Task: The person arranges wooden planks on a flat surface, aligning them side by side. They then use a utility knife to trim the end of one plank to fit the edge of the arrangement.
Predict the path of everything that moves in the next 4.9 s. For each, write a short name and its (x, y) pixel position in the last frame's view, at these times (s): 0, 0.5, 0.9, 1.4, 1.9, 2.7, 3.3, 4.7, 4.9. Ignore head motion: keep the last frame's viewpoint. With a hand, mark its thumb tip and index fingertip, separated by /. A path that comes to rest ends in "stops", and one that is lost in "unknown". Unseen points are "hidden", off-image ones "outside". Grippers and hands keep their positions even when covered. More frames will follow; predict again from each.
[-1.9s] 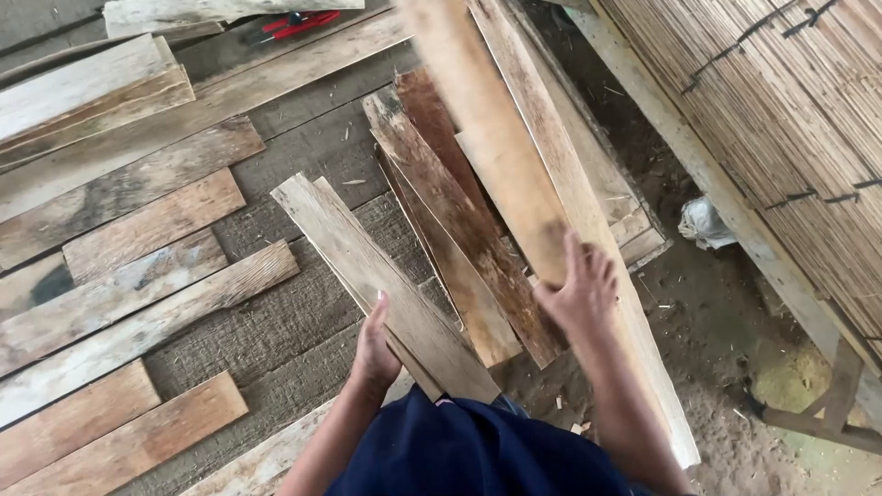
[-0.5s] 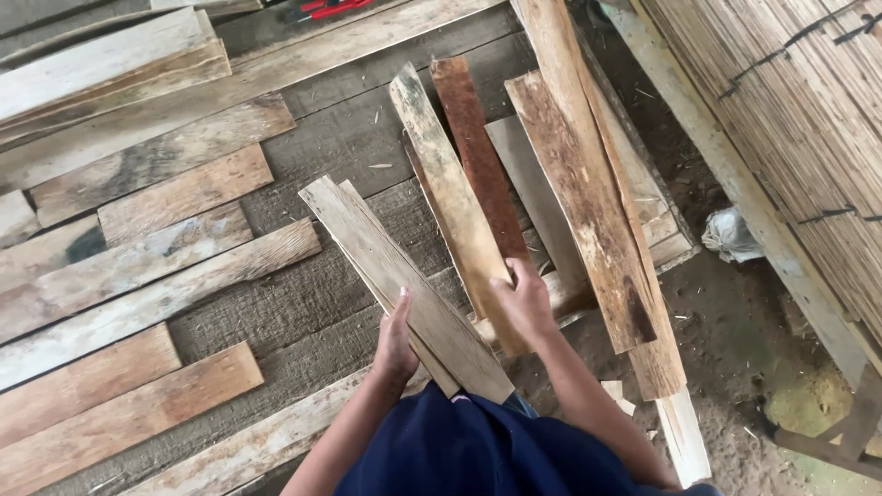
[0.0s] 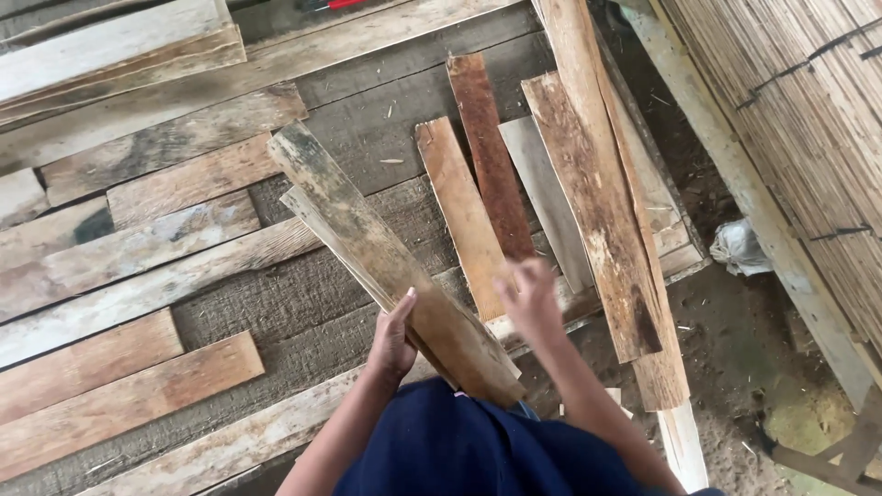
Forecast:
reddish plank with gray stained end: (393, 266) (382, 269) (351, 263) (300, 255) (270, 195) (451, 41) (431, 35) stops
pale plank with wavy edge: (369, 282) (355, 284) (327, 284) (289, 277) (258, 240) (295, 256) (293, 234) outside (357, 12)
short beige plank: hidden hidden hidden hidden (268, 215) (289, 219) (304, 208) (250, 202) (274, 208)
short orange-brown plank: (463, 220) (463, 220) (461, 211) (519, 239) (352, 79) stops
dark red plank with tan back: (491, 165) (493, 163) (461, 160) (587, 182) (589, 163) stops
left hand: (416, 292)/(416, 288) (405, 297)/(403, 292) (383, 297)/(383, 293) (337, 284)/(343, 274) (285, 252)/(314, 247) (313, 262)/(329, 259) (324, 251)/(336, 249) (271, 215)/(303, 208) (289, 222)/(324, 218)
right hand: (493, 279)/(503, 272) (491, 279)/(520, 250) (489, 263)/(505, 238) (539, 286)/(555, 264) (369, 313)/(361, 286) (406, 89)/(415, 83) (392, 74)/(403, 77) (395, 79)/(382, 68) (400, 53)/(385, 41)

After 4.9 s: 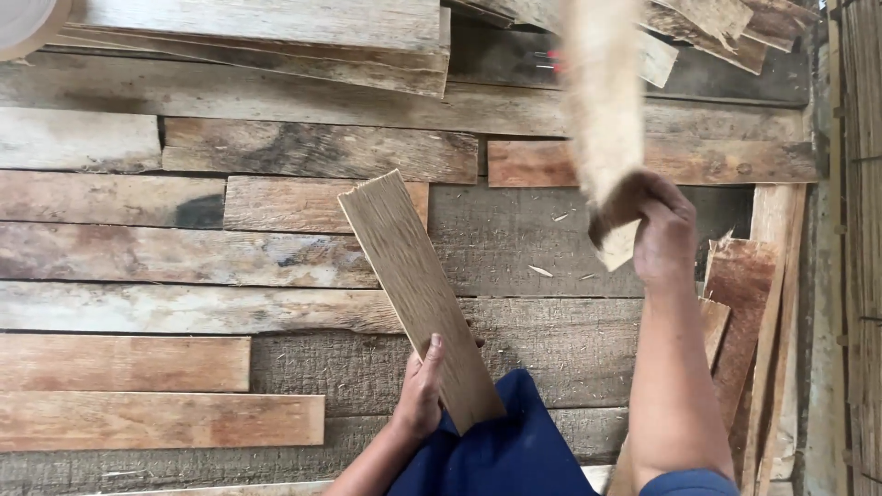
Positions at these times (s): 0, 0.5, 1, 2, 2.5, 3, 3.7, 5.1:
pale plank with wavy edge: (606, 117) (549, 213) (549, 215) (566, 214) stops
short beige plank: (420, 300) (383, 305) (394, 284) (331, 235) (487, 243) (502, 262) (497, 262) (511, 261)
left hand: (437, 336)/(467, 333) (403, 337)/(421, 330) (416, 319)/(437, 310) (387, 292)/(401, 256) (507, 384)/(507, 377) (372, 290)/(370, 261) (386, 279)/(378, 251) (423, 248)/(423, 214)
right hand: (640, 200)/(633, 181) (619, 205)/(604, 184) (493, 241)/(493, 212) (460, 337)/(451, 314) (570, 256)/(567, 243) (560, 264)/(569, 255) (610, 272)/(628, 255) (638, 256)/(651, 241)

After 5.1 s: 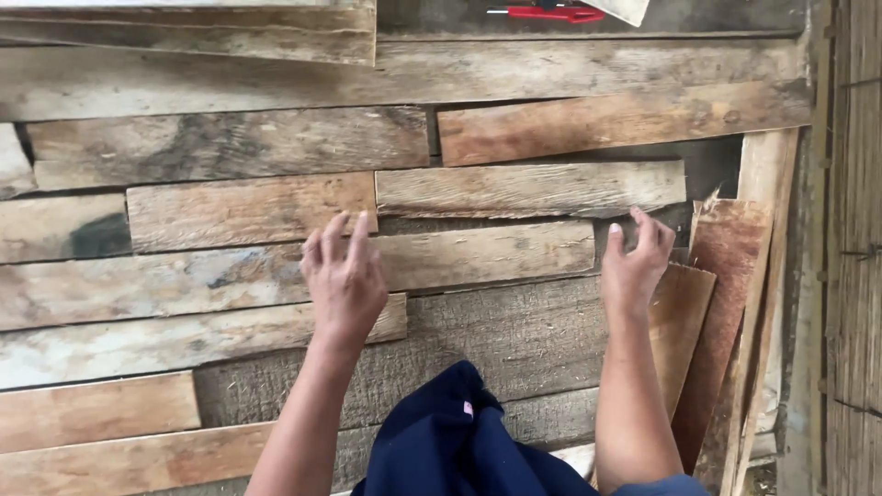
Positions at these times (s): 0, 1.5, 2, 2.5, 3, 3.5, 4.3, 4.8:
reddish plank with gray stained end: (623, 121) (623, 121) (623, 121) (623, 121) (619, 152) (642, 130) (600, 127) (606, 128)
short orange-brown plank: (671, 351) (671, 351) (671, 351) (681, 412) (662, 349) stops
long split tan plank: (755, 331) (755, 331) (781, 373) (824, 481) (875, 256) stops
left hand: (376, 252)/(368, 215) (469, 224)/(472, 176) (576, 409)/(592, 386) (643, 457)/(637, 414) (558, 273)/(555, 228) (468, 188)/(443, 145) (446, 168)/(433, 127) (446, 167)/(431, 127)
right hand: (616, 231)/(630, 214) (797, 233)/(798, 221) (733, 378)/(774, 356) (773, 448)/(786, 427) (669, 219)/(696, 171) (670, 169)/(658, 107) (652, 159)/(632, 101) (655, 161)/(632, 103)

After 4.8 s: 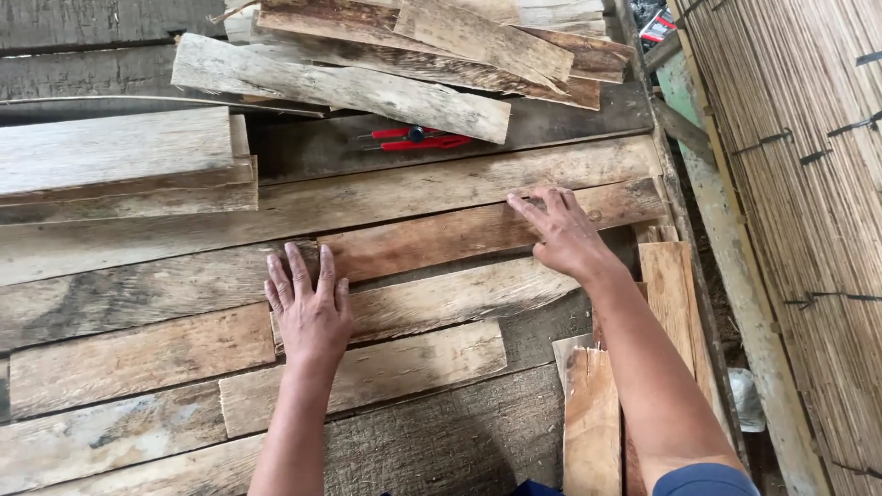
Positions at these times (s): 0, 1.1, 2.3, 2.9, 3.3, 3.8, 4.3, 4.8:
short orange-brown plank: (593, 441) (593, 441) (593, 441) (593, 441) (593, 441) (593, 441) (590, 480) (555, 450)
left hand: (343, 284)/(326, 249) (359, 356)/(325, 323) (304, 395)/(249, 369) (277, 414)/(230, 393) (278, 411)/(238, 391) (276, 412)/(229, 388) outside outside
right hand: (546, 252)/(512, 205) (526, 319)/(506, 267) (503, 363)/(490, 332) (490, 380)/(481, 329) (484, 374)/(475, 338) (488, 381)/(487, 345) outside outside

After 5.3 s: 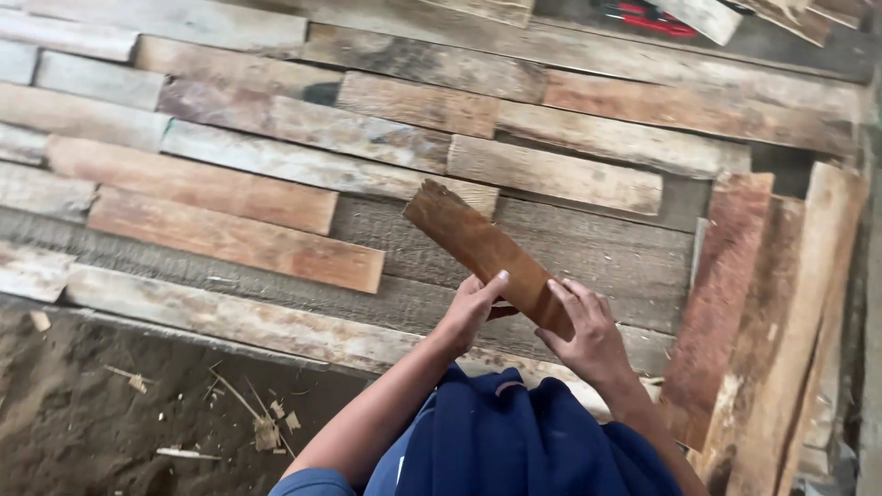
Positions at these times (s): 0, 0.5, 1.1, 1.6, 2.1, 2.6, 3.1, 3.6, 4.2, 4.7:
short orange-brown plank: (493, 259) (456, 252) (487, 159) (473, 270) (453, 243) (440, 233) (436, 231) (437, 238) stops
dark red plank with tan back: (717, 306) (717, 306) (717, 306) (717, 306) (717, 306) (717, 306) (717, 306) (717, 306) (717, 304) (595, 232)
left hand: (509, 274)/(514, 265) (330, 257)/(326, 222) (428, 269)/(429, 234) (388, 255)/(420, 249) (319, 237)/(320, 199) (340, 231)/(336, 200) (343, 229)/(339, 204) (341, 232)/(339, 206) (370, 245)/(376, 218) (595, 330)/(588, 302)
right hand: (538, 333)/(550, 283) (492, 288)/(484, 246) (465, 250)/(492, 229) (495, 310)/(496, 279) (479, 281)/(476, 236) (465, 272)/(459, 230) (466, 273)/(463, 232) (507, 279)/(529, 251) (683, 362)/(744, 360) (560, 362)/(584, 327)

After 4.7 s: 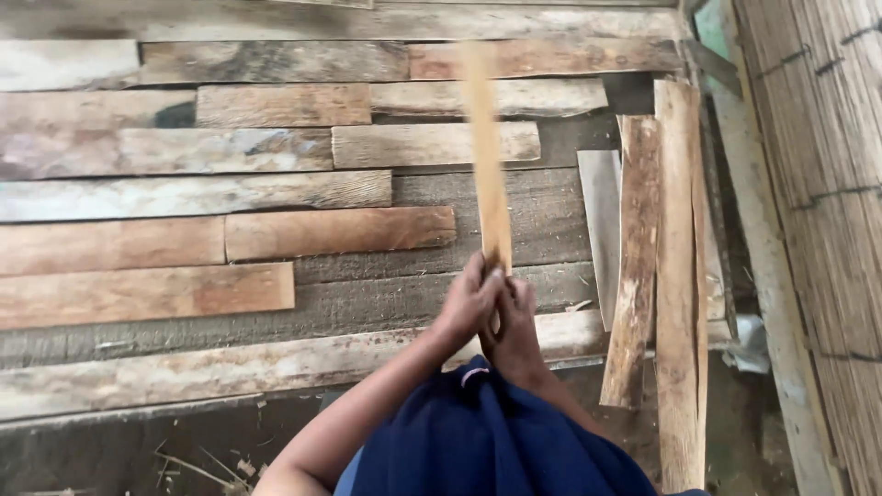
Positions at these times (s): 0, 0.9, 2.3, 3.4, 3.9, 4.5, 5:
mottled brown plank with dark end: (634, 259) (634, 259) (634, 259) (634, 259) (671, 243) (569, 242) (592, 241)
dark red plank with tan back: (488, 186) (517, 232) (426, 270) stops
long split tan plank: (681, 289) (681, 289) (681, 289) (681, 289) (681, 289) (682, 289) (660, 250)
left hand: (502, 272)/(493, 250) (481, 352)/(486, 319) (316, 300)/(302, 279) (352, 291)/(339, 259) (579, 302)/(575, 269) (573, 300)/(570, 284) (588, 286)/(593, 275)
right hand: (481, 312)/(494, 273) (535, 239)/(504, 208) (453, 298)/(448, 250) (581, 280)/(600, 255) (671, 309)/(671, 302) (670, 318)/(710, 306) (652, 348)/(673, 327)

